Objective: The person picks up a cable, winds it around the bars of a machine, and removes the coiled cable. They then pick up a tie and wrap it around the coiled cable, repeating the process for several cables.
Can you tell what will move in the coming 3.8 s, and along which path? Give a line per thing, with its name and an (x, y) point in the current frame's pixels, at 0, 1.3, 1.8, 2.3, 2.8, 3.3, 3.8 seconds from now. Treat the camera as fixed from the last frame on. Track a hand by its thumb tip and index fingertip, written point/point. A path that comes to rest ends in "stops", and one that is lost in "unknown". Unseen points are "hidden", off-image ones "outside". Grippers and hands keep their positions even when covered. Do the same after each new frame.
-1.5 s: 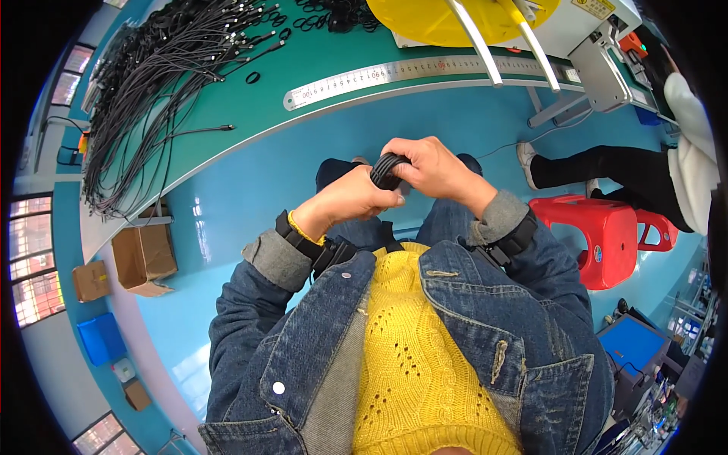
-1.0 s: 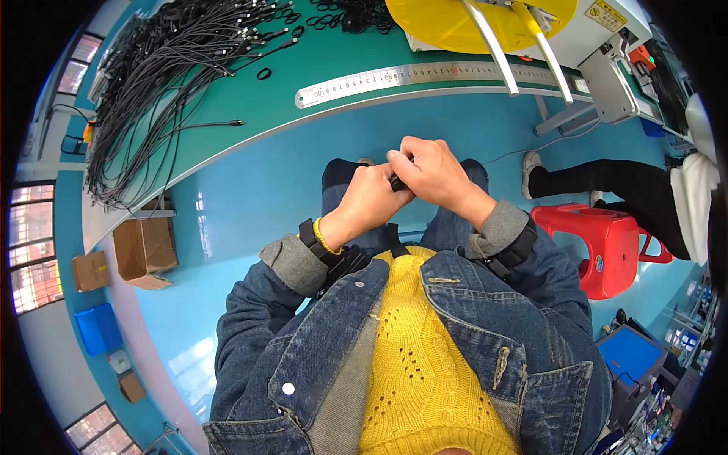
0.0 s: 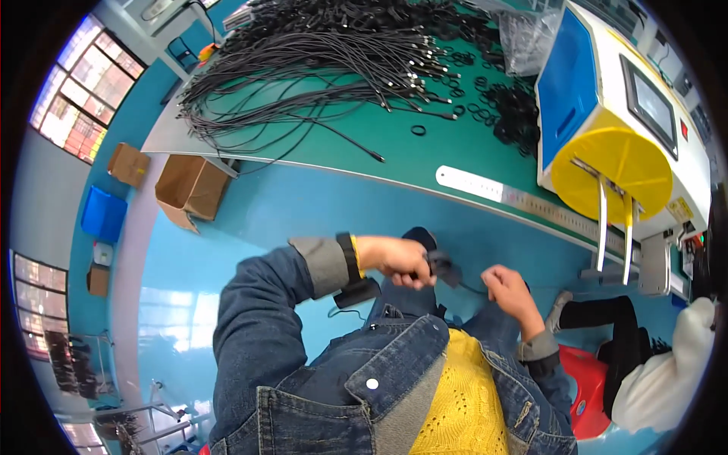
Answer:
black cable: hidden hidden (551, 287) (608, 203) (599, 185) (614, 198) (615, 226)
left hand: (430, 281)/(432, 282) (375, 126)/(386, 126) (491, 250)/(497, 254) (588, 195)/(589, 187) (584, 186)/(586, 177) (582, 193)/(586, 180) (583, 232)/(593, 218)
right hand: (485, 276)/(484, 283) (533, 270)/(551, 242) (590, 311)/(617, 300) (617, 238)/(623, 229) (587, 264)/(585, 266) (554, 300)/(550, 300) (552, 301)/(548, 300)

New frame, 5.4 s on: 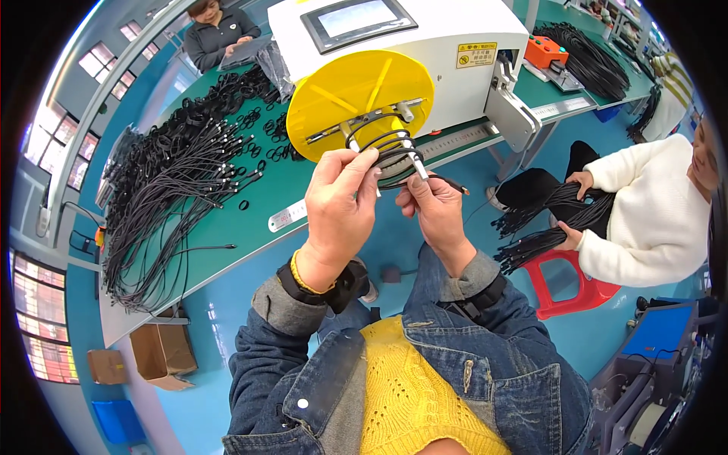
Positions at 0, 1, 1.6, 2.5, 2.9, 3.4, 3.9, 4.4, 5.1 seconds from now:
black cable: (390, 157) (406, 158) (400, 154) (410, 157) (412, 153) (389, 225) (332, 276) (335, 280) (304, 271)
left hand: (378, 174)/(374, 157) (419, 157)/(399, 107) (398, 168)/(366, 124) (397, 170)/(385, 159) (397, 172)/(386, 164) (386, 241)/(372, 243) (343, 270)/(353, 275) (349, 282)/(353, 285) (309, 267)/(317, 262)
right hand: (412, 176)/(402, 187) (431, 165)/(430, 161) (409, 181)/(417, 123) (398, 170)/(410, 136) (400, 166)/(409, 146) (390, 224)/(391, 214) (334, 262)/(335, 251) (342, 271)/(339, 263) (303, 299)/(291, 250)

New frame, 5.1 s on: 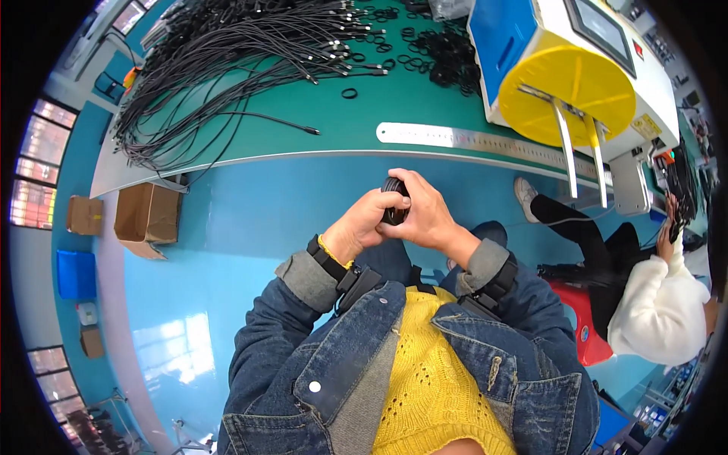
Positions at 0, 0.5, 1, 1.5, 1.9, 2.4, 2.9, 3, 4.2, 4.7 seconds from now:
black cable: (394, 200) (323, 154) (367, 90) (407, 93) (393, 74) (390, 136) (413, 173) (420, 181) (413, 200) (402, 198)
black elastic loop tie: (349, 93) (350, 93) (389, 95) (432, 102) (451, 100) (422, 160) (445, 167) (445, 161) hidden (405, 196)
black elastic loop tie: hidden hidden hidden (420, 113) (414, 99) stops
left hand: (402, 198)/(411, 197) (337, 150)/(342, 146) (390, 93)/(381, 88) (417, 111)/(414, 101) (409, 95)/(406, 81) (413, 158)/(413, 137) (431, 195)/(431, 183) (434, 205)/(433, 194) (427, 227)/(430, 209) (415, 192)/(420, 206)
right hand: (378, 230)/(391, 170) (362, 98)/(357, 88) (392, 98)/(392, 101) (439, 99)/(439, 100) (448, 103)/(448, 103) (427, 156)/(423, 160) (445, 187)/(431, 164) (448, 185)/(434, 149) (415, 174)/(426, 177) (412, 203)/(426, 157)

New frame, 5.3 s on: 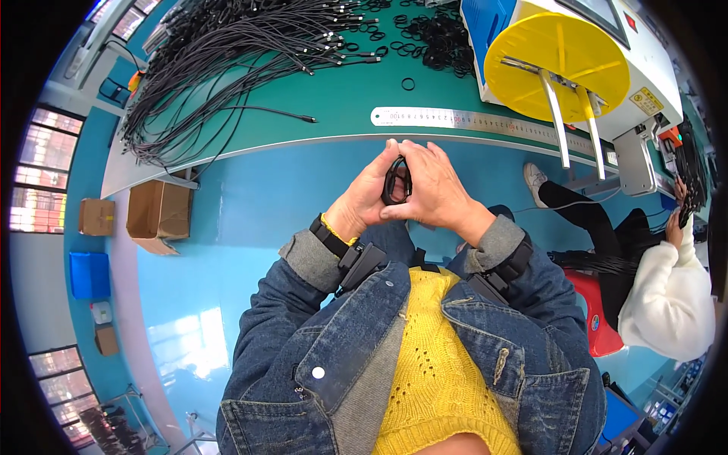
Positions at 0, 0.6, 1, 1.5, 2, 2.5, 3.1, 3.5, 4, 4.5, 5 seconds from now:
black cable: (397, 182) (397, 188) (400, 187) (406, 182) (404, 188) (382, 186) outside hidden hidden hidden hidden
black cable: hidden hidden hidden hidden hidden hidden hidden (255, 90) (228, 65) (247, 63) (459, 162)
left hand: (388, 139)/(415, 164) (396, 138)/(417, 193) (406, 155)/(417, 184) (425, 206)/(414, 205) (423, 189)/(412, 200) (405, 193)/(391, 203) (233, 28)/(236, 29) (256, 94)/(254, 85) (223, 65)/(220, 67) (245, 65)/(248, 52) (426, 149)/(447, 131)
right hand: (388, 208)/(396, 147) (410, 178)/(416, 161) (415, 171)/(423, 161) (409, 179)/(414, 165) (411, 174)/(414, 166) (417, 192)/(407, 160) (461, 225)/(461, 214) (450, 224)/(450, 214) (454, 225)/(453, 215) (504, 194)/(528, 154) (521, 262)/(516, 232)

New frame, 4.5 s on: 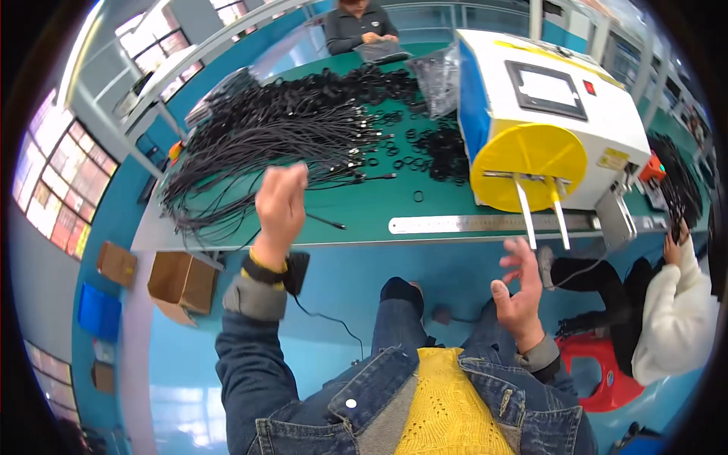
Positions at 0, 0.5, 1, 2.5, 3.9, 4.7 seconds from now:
black cable: (305, 177) (457, 259) (542, 228) (520, 184) (548, 207) (544, 216)
left hand: (303, 178)/(307, 169) (432, 251)/(445, 236) (519, 232)/(529, 221) (509, 192)/(509, 181) (548, 231)/(557, 211) (541, 225)/(535, 186)
right hand: (493, 279)/(511, 244) (514, 332)/(507, 308) (588, 251)/(595, 236) (537, 288)/(533, 290) (540, 241)/(546, 238) (536, 233)/(556, 186)

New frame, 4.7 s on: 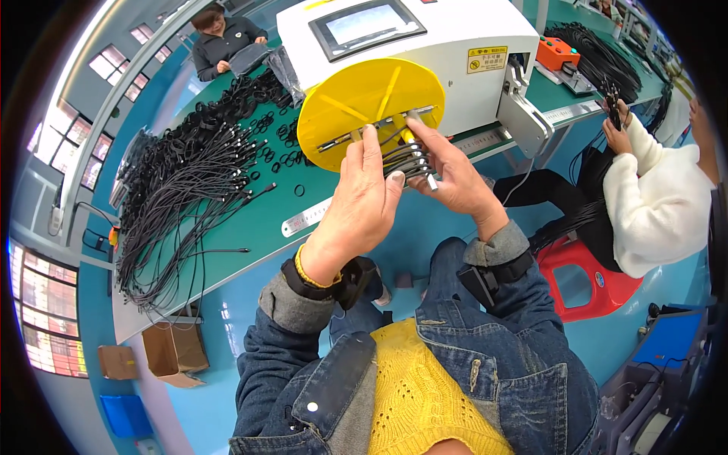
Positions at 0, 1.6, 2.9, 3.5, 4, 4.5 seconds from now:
black cable: (405, 162) (376, 290) (357, 291) (285, 272) (296, 275) (320, 253)
black elastic loop tie: (299, 190) (299, 190) (299, 190) (324, 203) (347, 216) (396, 229)
left hand: (398, 175)/(376, 136) (387, 289)/(388, 301) (369, 300)/(371, 307) (304, 273)/(304, 279) (312, 275)/(313, 279) (340, 255)/(342, 260)
right hand: (407, 183)/(415, 120) (377, 279)/(376, 270) (368, 283)/(368, 280) (298, 210)/(297, 199) (346, 220)/(351, 220) (396, 231)/(399, 232)

